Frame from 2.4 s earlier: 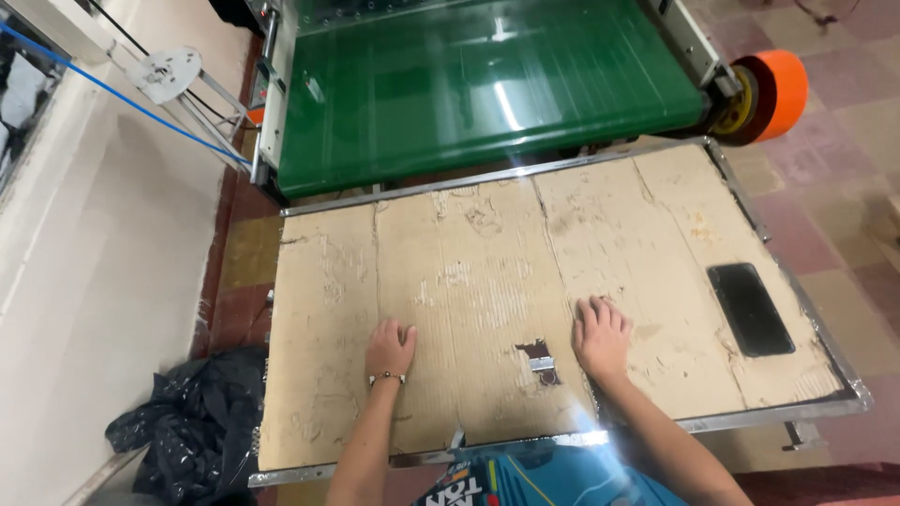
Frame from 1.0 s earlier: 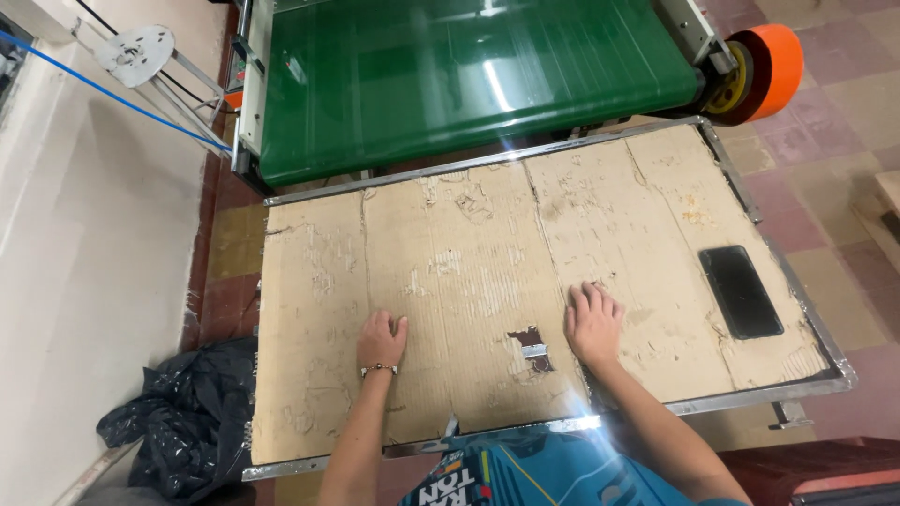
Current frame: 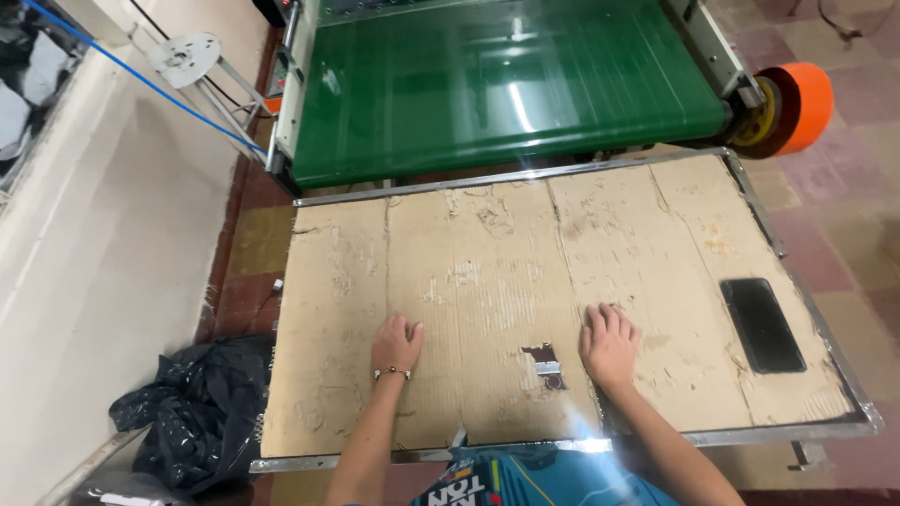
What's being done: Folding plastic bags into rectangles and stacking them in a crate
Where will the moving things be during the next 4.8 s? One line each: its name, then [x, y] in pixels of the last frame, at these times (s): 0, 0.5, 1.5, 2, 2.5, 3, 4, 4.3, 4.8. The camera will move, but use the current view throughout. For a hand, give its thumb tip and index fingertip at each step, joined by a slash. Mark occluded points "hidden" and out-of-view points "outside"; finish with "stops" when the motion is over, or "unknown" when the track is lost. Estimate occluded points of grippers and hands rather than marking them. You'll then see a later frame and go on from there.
black plastic bag: outside outside outside [374, 108] [414, 252] [377, 292] [327, 333] [314, 354] [241, 434]
black plastic bag: outside outside outside [555, 130] [590, 229] stops
left hand: [421, 325]/[407, 329] [420, 324]/[406, 332] [380, 175]/[402, 179] [375, 237]/[389, 260] [420, 427]/[419, 437] [462, 409]/[433, 377] [431, 444]/[398, 390] [337, 405]/[337, 384] outside
right hand: [585, 328]/[588, 309] [585, 326]/[589, 305] [581, 146]/[569, 168] [570, 237]/[561, 245] [492, 332]/[498, 303] [474, 351]/[487, 348] [484, 340]/[504, 311] [470, 308]/[468, 289] [542, 453]/[547, 445]

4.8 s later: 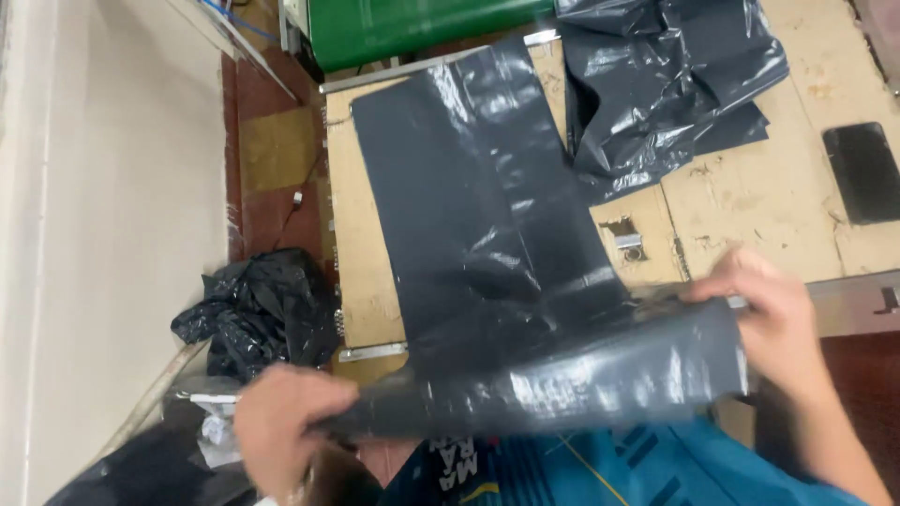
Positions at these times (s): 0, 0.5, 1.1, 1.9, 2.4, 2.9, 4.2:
black plastic bag: [506, 267] [460, 162] [466, 164] [473, 215] [479, 219] [488, 245] [437, 235]
black plastic bag: [668, 87] [668, 87] [668, 87] [668, 87] [668, 87] [668, 87] [645, 76]
left hand: [342, 392]/[358, 417] [368, 133]/[360, 158] [381, 162]/[351, 146] [373, 214]/[368, 207] [433, 305]/[427, 303] [422, 237]/[415, 231] [582, 140]/[565, 134]
right hand: [684, 309]/[688, 301] [519, 76]/[523, 78] [498, 85]/[498, 35] [568, 230]/[553, 222] [487, 304]/[464, 265] [526, 275]/[518, 290] [753, 74]/[768, 52]

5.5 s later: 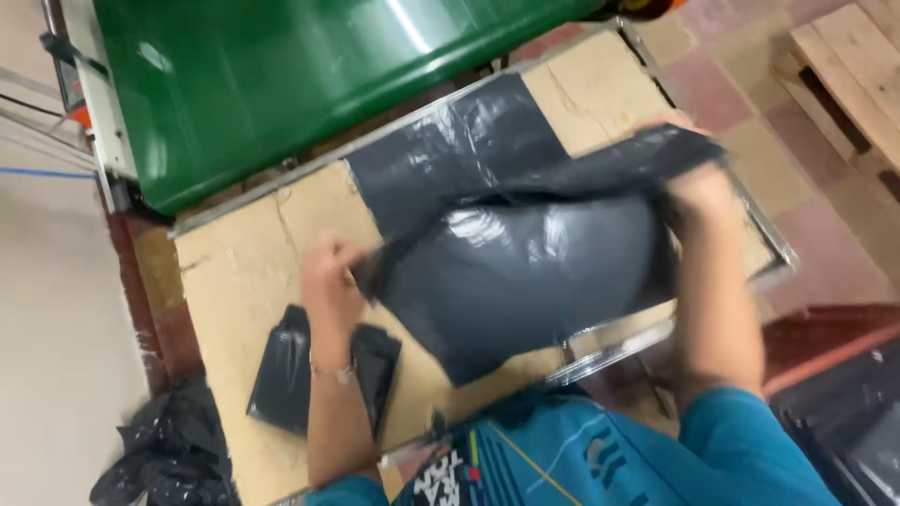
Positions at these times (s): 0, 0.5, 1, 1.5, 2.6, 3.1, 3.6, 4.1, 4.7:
black plastic bag: [316, 377] [316, 377] [316, 377] [316, 377] [316, 377] [316, 377] [316, 377] [332, 387] [318, 384]
black plastic bag: [520, 232] [478, 210] [473, 196] [516, 268] [564, 278] [577, 256] [624, 300] [498, 353] [369, 356]
left hand: [361, 260]/[364, 248] [385, 199]/[375, 208] [489, 222]/[489, 215] [392, 235]/[406, 257] [552, 319]/[541, 313] [518, 248]/[499, 252] [564, 301]/[556, 296] [283, 373]/[252, 363] [264, 371]/[257, 366]
right hand: [611, 143]/[616, 134] [525, 127]/[542, 112] [504, 110]/[516, 94] [611, 245]/[605, 242] [547, 360]/[537, 337] [604, 301]/[597, 320] [612, 314]/[615, 305] [552, 358]/[558, 344] [424, 377]/[435, 371]

